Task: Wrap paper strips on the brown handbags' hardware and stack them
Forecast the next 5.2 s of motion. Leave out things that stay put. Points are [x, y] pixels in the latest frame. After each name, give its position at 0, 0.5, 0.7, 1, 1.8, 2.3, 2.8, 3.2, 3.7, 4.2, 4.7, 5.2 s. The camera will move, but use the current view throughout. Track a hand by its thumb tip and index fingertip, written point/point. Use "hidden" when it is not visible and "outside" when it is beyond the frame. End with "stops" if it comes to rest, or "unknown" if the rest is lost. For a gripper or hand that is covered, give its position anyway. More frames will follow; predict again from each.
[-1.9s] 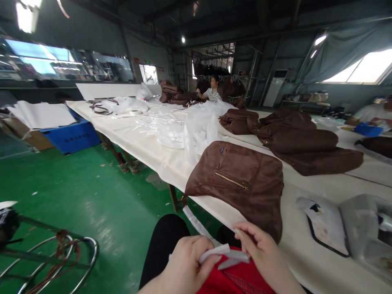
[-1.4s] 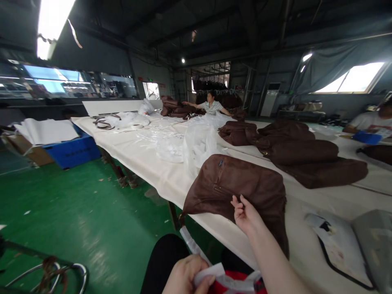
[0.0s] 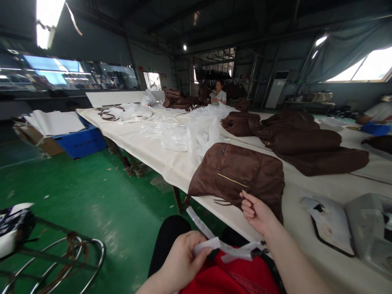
white paper strip: [205, 246] [201, 231] [202, 233] [203, 240] [211, 230] [213, 227] [217, 224] [210, 237] [220, 218] [233, 205] [240, 195] [238, 195]
left hand: [207, 248]/[205, 254] [202, 231]/[198, 241] [205, 232]/[200, 243] [207, 239]/[202, 251] [216, 232]/[211, 241] unknown
right hand: [243, 193]/[243, 197] [245, 232]/[243, 229] [244, 225]/[243, 222] [241, 217]/[239, 216] [248, 210]/[245, 210] [240, 200]/[236, 201] [246, 194]/[238, 200] [240, 207]/[243, 215] [249, 207]/[244, 194] [248, 206]/[244, 196] [247, 197]/[244, 203] [242, 196]/[240, 203]

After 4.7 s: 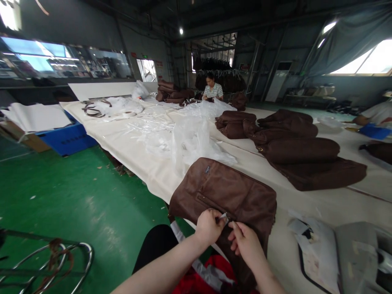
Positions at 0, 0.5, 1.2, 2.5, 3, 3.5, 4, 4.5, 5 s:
white paper strip: [223, 218] [221, 219] [225, 222] [225, 222] [224, 221] [221, 227] [221, 229] [201, 257] [199, 281]
left hand: [224, 219]/[224, 226] [221, 221]/[221, 228] [221, 229]/[225, 224] [224, 225]/[220, 231] [225, 224]/[221, 231] [221, 231]/[222, 239] [219, 233]/[221, 240] [221, 224]/[220, 238] [228, 236]/[223, 248]
right hand: [230, 222]/[228, 227] [224, 222]/[222, 228] [226, 219]/[226, 228] outside outside [293, 288]/outside [222, 228]/[225, 237] [223, 234]/[224, 240] [224, 236]/[224, 242]

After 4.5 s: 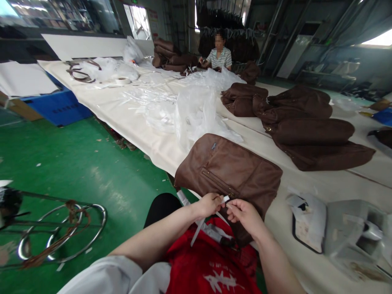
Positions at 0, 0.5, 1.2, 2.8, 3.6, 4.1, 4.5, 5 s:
brown leather handbag: [230, 176] [230, 176] [230, 176] [230, 176] [228, 182] [247, 171] [245, 158] [241, 170]
white paper strip: [205, 220] [204, 238] [227, 207] [204, 237] [231, 227] [226, 196] [212, 147] [216, 193]
left hand: [225, 196]/[223, 207] [232, 206]/[226, 215] [223, 212]/[223, 209] [228, 214]/[230, 232] [184, 148]/[185, 156] stops
right hand: [227, 204]/[226, 209] [227, 206]/[226, 210] [230, 200]/[227, 215] [228, 201]/[222, 204] [268, 206]/[271, 212] [264, 169]/[253, 181] [282, 133]/[287, 137] [320, 182]/[284, 181]

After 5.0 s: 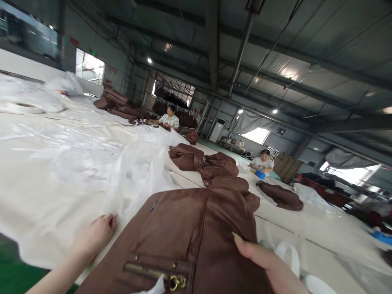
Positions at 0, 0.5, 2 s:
brown leather handbag: [184, 245] [314, 164] hidden
white paper strip: [157, 287] [301, 138] hidden
right hand: [232, 241]/[216, 244] [314, 175]/[302, 172] unknown

